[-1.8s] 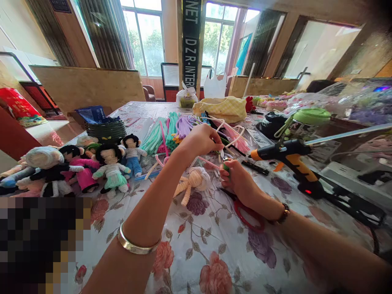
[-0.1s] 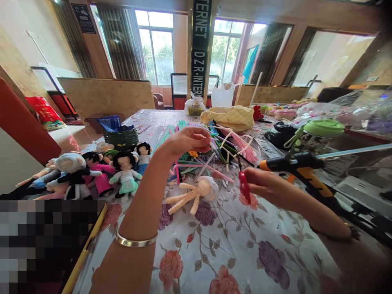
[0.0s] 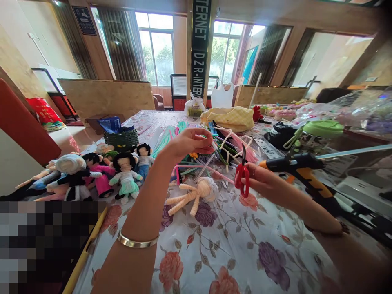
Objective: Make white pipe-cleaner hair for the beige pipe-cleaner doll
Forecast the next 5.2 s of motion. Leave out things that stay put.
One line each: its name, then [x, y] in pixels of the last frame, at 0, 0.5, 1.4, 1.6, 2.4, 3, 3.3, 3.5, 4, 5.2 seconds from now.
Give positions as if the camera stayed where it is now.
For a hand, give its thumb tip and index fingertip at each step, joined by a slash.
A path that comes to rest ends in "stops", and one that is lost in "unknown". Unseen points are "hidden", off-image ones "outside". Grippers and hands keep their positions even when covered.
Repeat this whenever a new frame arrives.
red-handled scissors: [243, 176] [243, 171] [247, 196] [246, 196] [247, 199] [245, 199] stops
small white pipe-cleaner piece: [211, 147] [221, 147] [222, 172] stops
left hand: [216, 143]/[213, 142] [235, 144]/[231, 147] [220, 166]/[214, 171] stops
right hand: [239, 179]/[240, 181] [236, 173]/[237, 169] [228, 195]/[239, 195] [227, 195]/[238, 195] [226, 197]/[243, 197] [226, 197]/[242, 197] stops

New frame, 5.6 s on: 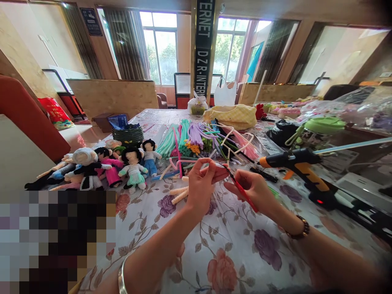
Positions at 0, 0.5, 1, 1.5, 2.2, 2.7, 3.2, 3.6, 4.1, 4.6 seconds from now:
red-handled scissors: [241, 189] [241, 189] [251, 174] [250, 176] [254, 178] [255, 178] [250, 179] [242, 186] stops
small white pipe-cleaner piece: [219, 164] [220, 165] [227, 169] [230, 170] [232, 174] [234, 173] [226, 166] [222, 163] stops
left hand: [219, 160]/[213, 164] [219, 159]/[215, 165] [225, 163]/[223, 168] [227, 167]/[225, 170] [228, 171]/[230, 175] [233, 171]/[233, 173] [224, 162]/[224, 167] [221, 159]/[218, 164] stops
right hand: [223, 188]/[241, 189] [223, 188]/[240, 189] [237, 170]/[241, 173] [234, 175]/[239, 171] [235, 176]/[242, 171] [236, 175]/[249, 173] [234, 173]/[242, 178] [225, 183]/[238, 187] [225, 187]/[240, 188] [225, 188]/[242, 188]

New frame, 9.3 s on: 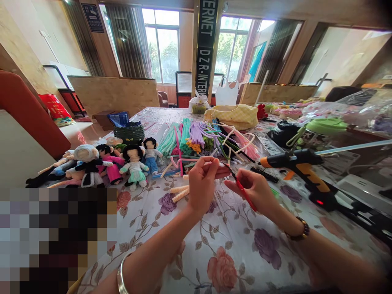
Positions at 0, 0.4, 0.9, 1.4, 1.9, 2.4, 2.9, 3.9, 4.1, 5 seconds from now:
red-handled scissors: [241, 187] [241, 188] [242, 189] [242, 188] [241, 188] [250, 175] [251, 175] [247, 176] [244, 184] [240, 188]
small white pipe-cleaner piece: [222, 164] [221, 165] [221, 165] [222, 165] [221, 165] [226, 167] [230, 170] [228, 170] [221, 169] [221, 166]
left hand: [221, 158]/[218, 163] [220, 159]/[217, 163] [220, 159]/[217, 164] [220, 159]/[217, 164] [220, 159]/[218, 163] [224, 162]/[223, 165] [227, 166]/[229, 169] [226, 163]/[227, 168] [220, 160]/[221, 164] [219, 160]/[220, 166]
right hand: [223, 185]/[242, 188] [223, 186]/[239, 188] [223, 187]/[241, 189] [224, 187]/[241, 189] [223, 186]/[241, 189] [238, 166]/[237, 181] [233, 171]/[233, 175] [233, 172]/[239, 177] [227, 180]/[242, 183] [223, 186]/[241, 190]

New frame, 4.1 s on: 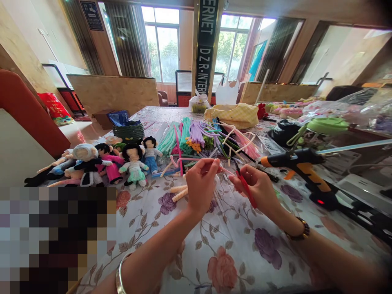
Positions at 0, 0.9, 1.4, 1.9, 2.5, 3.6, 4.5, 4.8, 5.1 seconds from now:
red-handled scissors: [244, 183] [240, 188] [241, 189] [241, 190] [241, 189] [240, 191] [241, 189] [250, 177] [252, 177]
small white pipe-cleaner piece: [222, 168] [221, 165] [220, 165] [221, 165] [221, 165] [221, 165] [222, 164] [226, 167] [232, 168]
left hand: [220, 160]/[221, 164] [219, 159]/[220, 166] [219, 159]/[220, 166] [220, 160]/[220, 165] [220, 160]/[220, 165] [219, 160]/[220, 166] [220, 160]/[221, 165] [225, 162]/[226, 165] [232, 167]/[233, 171]
right hand: [228, 179]/[242, 183] [223, 185]/[242, 189] [223, 186]/[241, 189] [224, 186]/[240, 189] [224, 186]/[238, 191] [223, 185]/[237, 192] [224, 182]/[238, 190] [234, 171]/[233, 178] [235, 173]/[237, 173]

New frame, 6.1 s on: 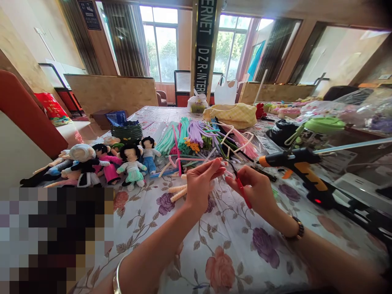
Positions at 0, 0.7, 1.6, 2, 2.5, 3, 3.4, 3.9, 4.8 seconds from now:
right hand: [224, 180]/[241, 185] [221, 184]/[233, 190] [222, 184]/[232, 190] [222, 184]/[233, 191] stops

